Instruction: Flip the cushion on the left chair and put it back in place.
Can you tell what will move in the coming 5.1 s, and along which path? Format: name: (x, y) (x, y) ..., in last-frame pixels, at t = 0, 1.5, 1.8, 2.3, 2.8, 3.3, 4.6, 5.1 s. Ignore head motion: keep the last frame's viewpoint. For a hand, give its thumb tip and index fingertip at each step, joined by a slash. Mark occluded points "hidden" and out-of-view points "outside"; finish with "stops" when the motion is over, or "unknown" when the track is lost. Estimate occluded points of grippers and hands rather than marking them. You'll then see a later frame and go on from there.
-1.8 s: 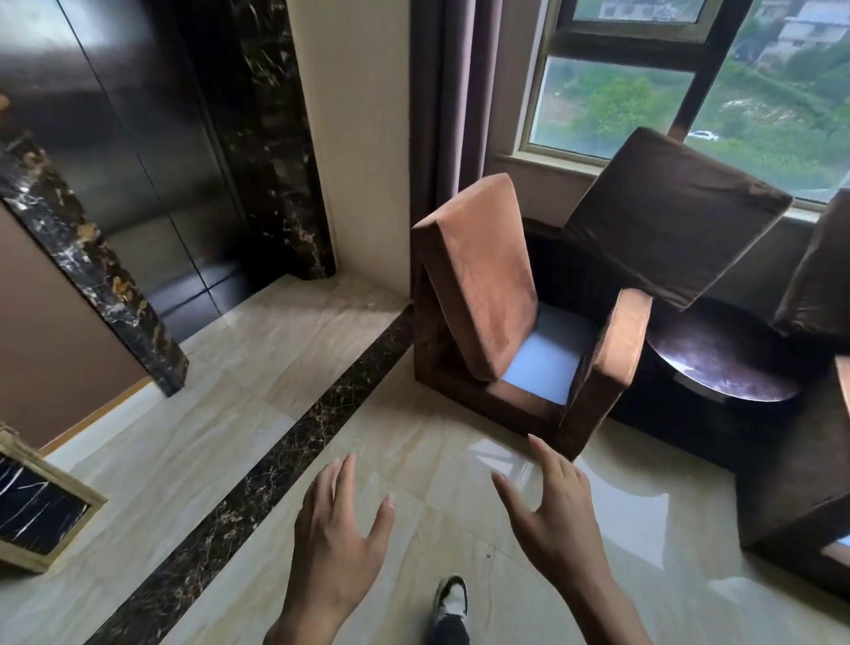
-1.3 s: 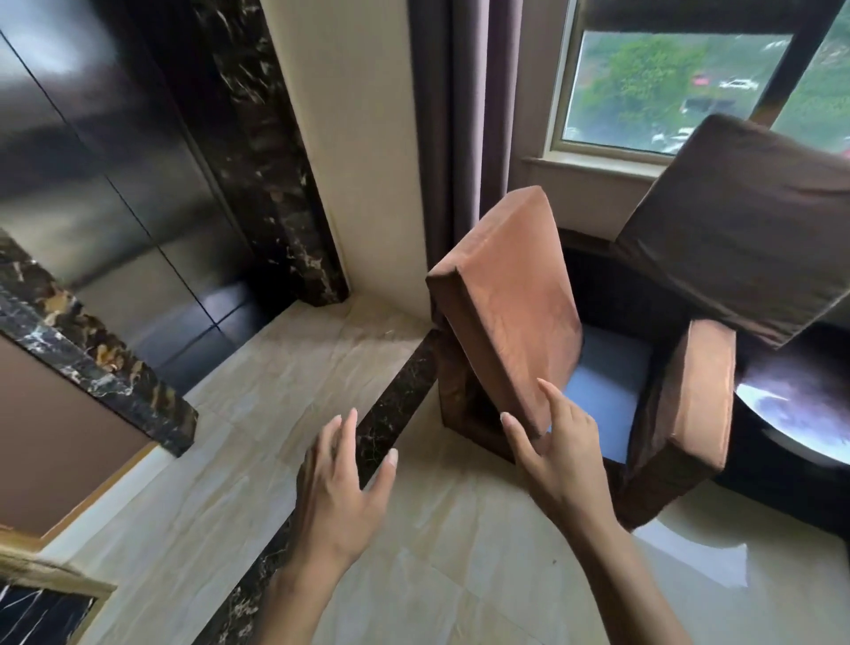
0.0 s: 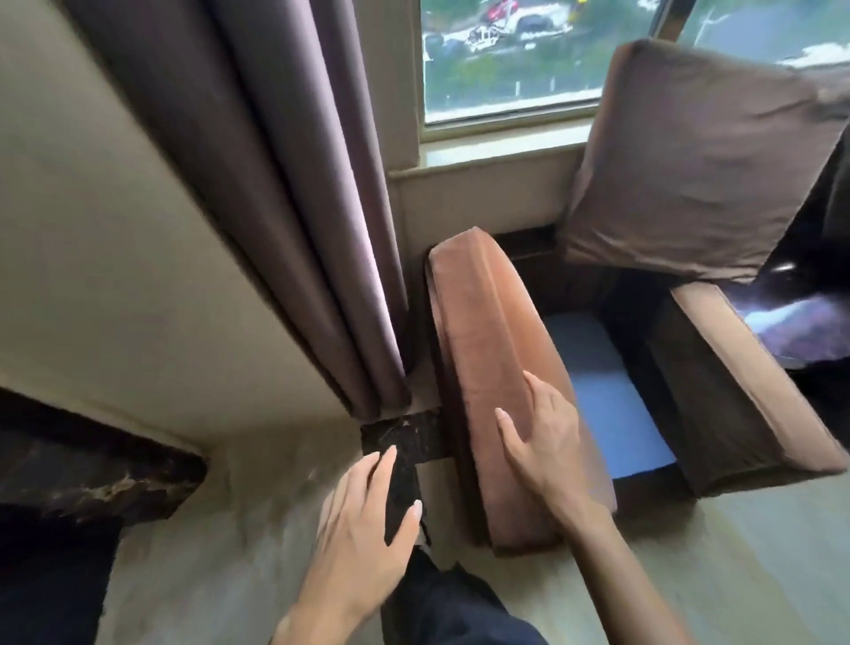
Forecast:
brown seat cushion with grey underside: (511, 386) (525, 396) (555, 383) (582, 384) (597, 386) (608, 390) (634, 379) (660, 324)
left hand: (412, 501)/(388, 438) (507, 327)/(535, 301) (547, 313)/(577, 287) (559, 292)/(606, 276) (551, 278)/(618, 268) (562, 276)/(635, 262) (664, 288)/(697, 252) (696, 235)/(705, 175)
right hand: (498, 410)/(524, 375) (510, 369)/(558, 375) (551, 353)/(608, 357) (569, 340)/(645, 338) (581, 342)/(669, 326) (594, 343)/(681, 330) (769, 364)/(801, 311) outside/(839, 183)

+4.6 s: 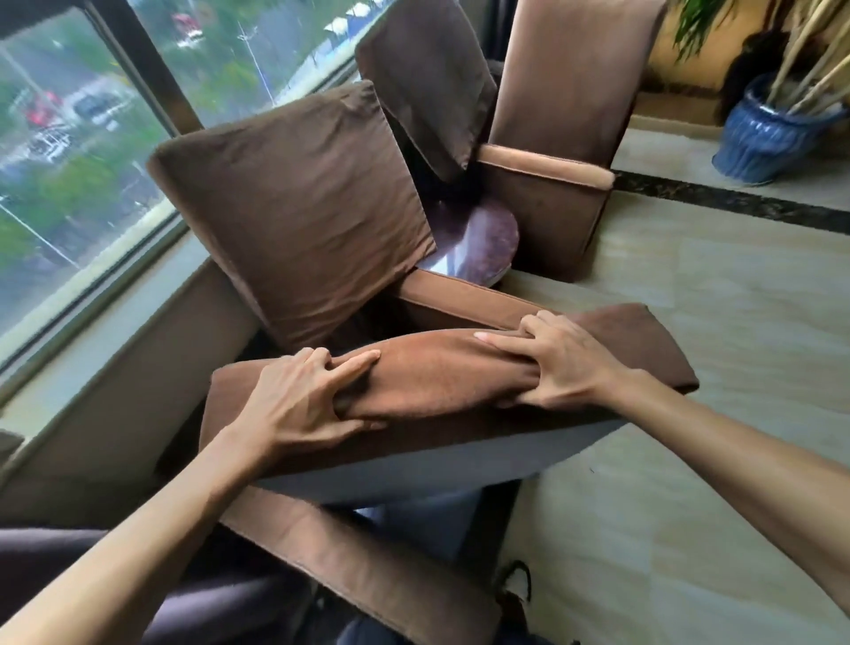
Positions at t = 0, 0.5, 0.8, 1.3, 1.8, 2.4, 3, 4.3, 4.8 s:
brown seat cushion with grey underside: (438, 410) (411, 388) (434, 336) (447, 341) (422, 340) (418, 347) (417, 339) (539, 403) (599, 441)
left hand: (380, 420)/(374, 347) (350, 409)/(305, 321) (403, 371)/(331, 314) (425, 394)/(354, 365) (392, 398)/(324, 381) (370, 391)/(333, 397) (368, 384)/(337, 392) (505, 446)/(477, 466) (589, 487)/(541, 495)
right hand: (501, 401)/(478, 328) (473, 316)/(407, 252) (474, 271)/(402, 231) (464, 299)/(405, 274) (432, 301)/(381, 280) (442, 312)/(402, 294) (441, 314)/(395, 285) (528, 361)/(519, 344) (599, 398)/(578, 372)

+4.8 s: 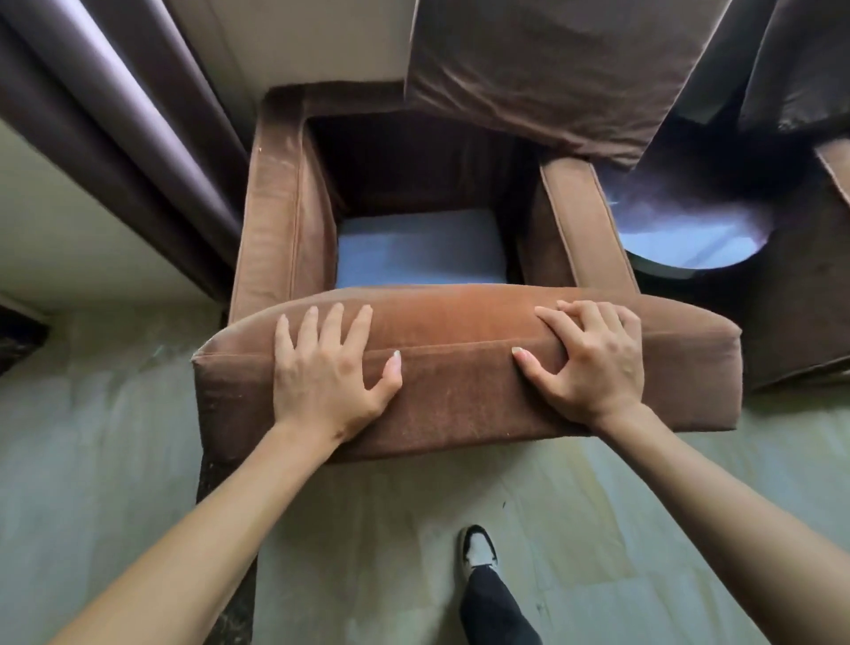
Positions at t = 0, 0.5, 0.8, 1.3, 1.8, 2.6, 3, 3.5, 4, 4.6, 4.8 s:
brown seat cushion with grey underside: (462, 366) (474, 397) (462, 409) (447, 407) (449, 411) (442, 376) (442, 375) (439, 369) (440, 402) (445, 417) (441, 417)
left hand: (388, 358)/(357, 319) (413, 419)/(385, 382) (418, 464)/(392, 425) (373, 467)/(363, 445) (405, 421)/(392, 394) (455, 373)/(440, 344) (458, 365)/(440, 335) (462, 356)/(443, 328) (448, 421)/(437, 393) (417, 496)/(407, 473) (406, 488)/(395, 469)
right hand: (520, 342)/(545, 314) (527, 406)/(553, 364) (516, 457)/(543, 408) (470, 507)/(492, 475) (497, 400)/(513, 371) (491, 372)/(503, 343) (483, 348)/(499, 321) (475, 337)/(496, 313) (463, 403)/(480, 371) (473, 484)/(485, 459) (487, 475)/(496, 454)

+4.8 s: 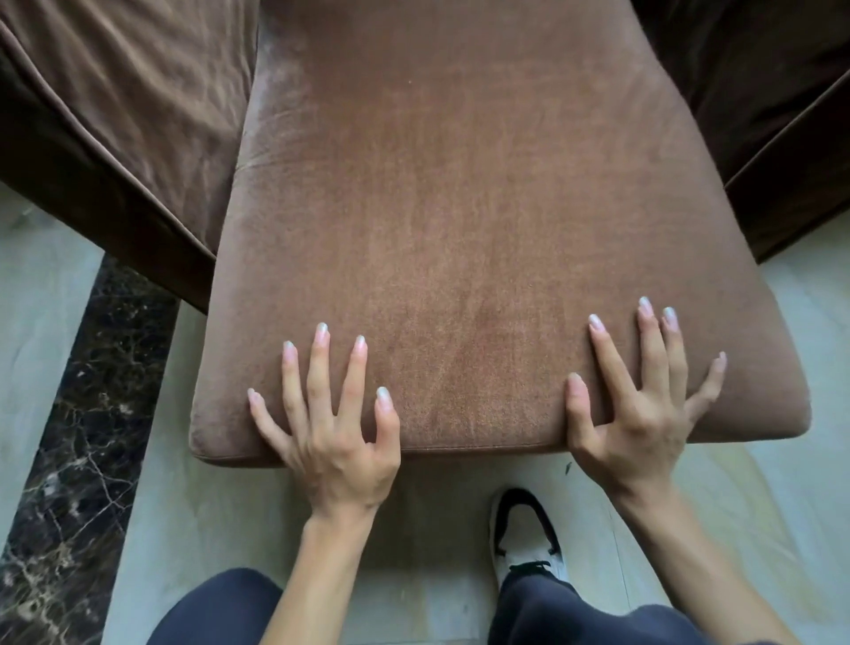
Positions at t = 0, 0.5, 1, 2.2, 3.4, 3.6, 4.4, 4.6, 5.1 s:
brown seat cushion with grey underside: (471, 213) (461, 218) (462, 167) (463, 135) (420, 140) (422, 141) (440, 150) (430, 163) (445, 166)
left hand: (377, 384)/(355, 340) (351, 289)/(334, 250) (364, 187)/(353, 158) (346, 184)/(333, 146) (490, 203)/(479, 150) (496, 198)/(484, 144) (471, 146)/(448, 99) (433, 150)/(410, 110) (443, 98)/(415, 80)
right hand: (579, 366)/(602, 319) (534, 309)/(543, 266) (522, 194)/(525, 161) (564, 160)/(582, 120) (605, 193)/(624, 160) (619, 188)/(631, 157) (604, 88)/(636, 60) (544, 136)/(582, 92) (583, 102)/(592, 86)

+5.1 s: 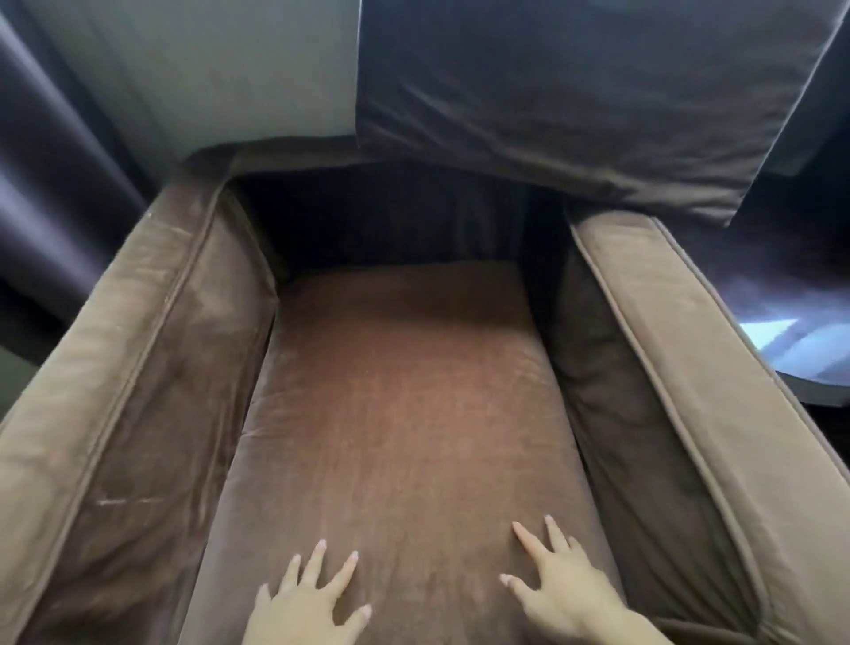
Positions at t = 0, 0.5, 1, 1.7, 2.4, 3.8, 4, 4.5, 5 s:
dark brown wrinkled back cushion: (584, 82) (584, 82) (584, 82) (584, 82) (584, 82) (584, 82) (584, 82) (560, 123) (562, 128)
left hand: (376, 587)/(359, 528) (341, 355)/(323, 329) (349, 285)/(333, 272) (348, 278)/(331, 270) (362, 225)/(322, 217) outside outside outside outside
right hand: (499, 568)/(513, 511) (472, 338)/(498, 319) (453, 277)/(480, 268) (453, 275)/(477, 265) (678, 172)/(679, 176) outside outside outside outside

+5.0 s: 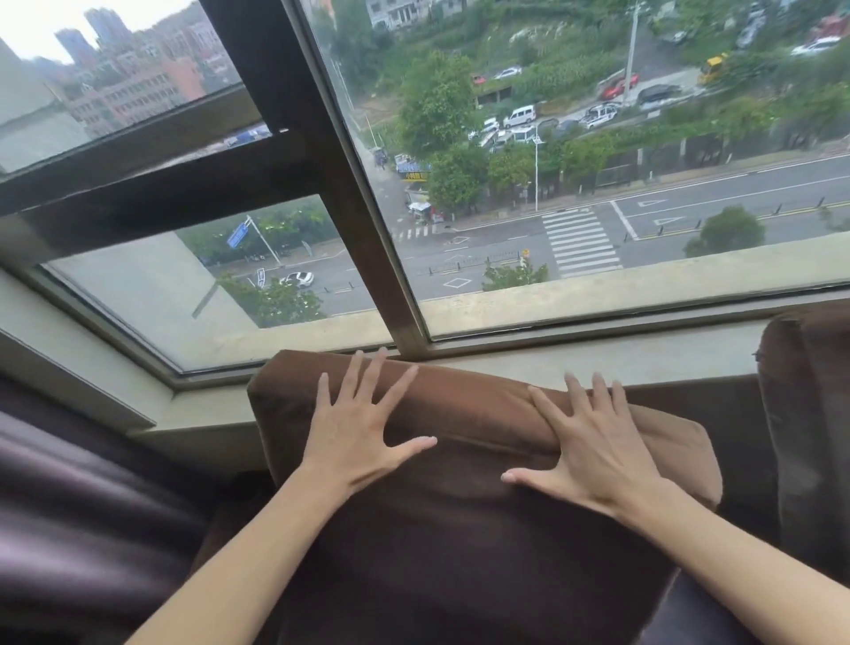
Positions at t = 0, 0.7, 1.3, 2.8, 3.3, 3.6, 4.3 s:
dark brown wrinkled back cushion: (478, 512) (438, 589) outside outside outside outside outside
left hand: (433, 436)/(413, 363) (360, 519)/(355, 430) outside outside/(98, 642) outside/(216, 634) outside/(215, 634) outside/(217, 636)
right hand: (502, 472)/(537, 395) (500, 564)/(522, 465) outside/(145, 641) outside outside outside outside

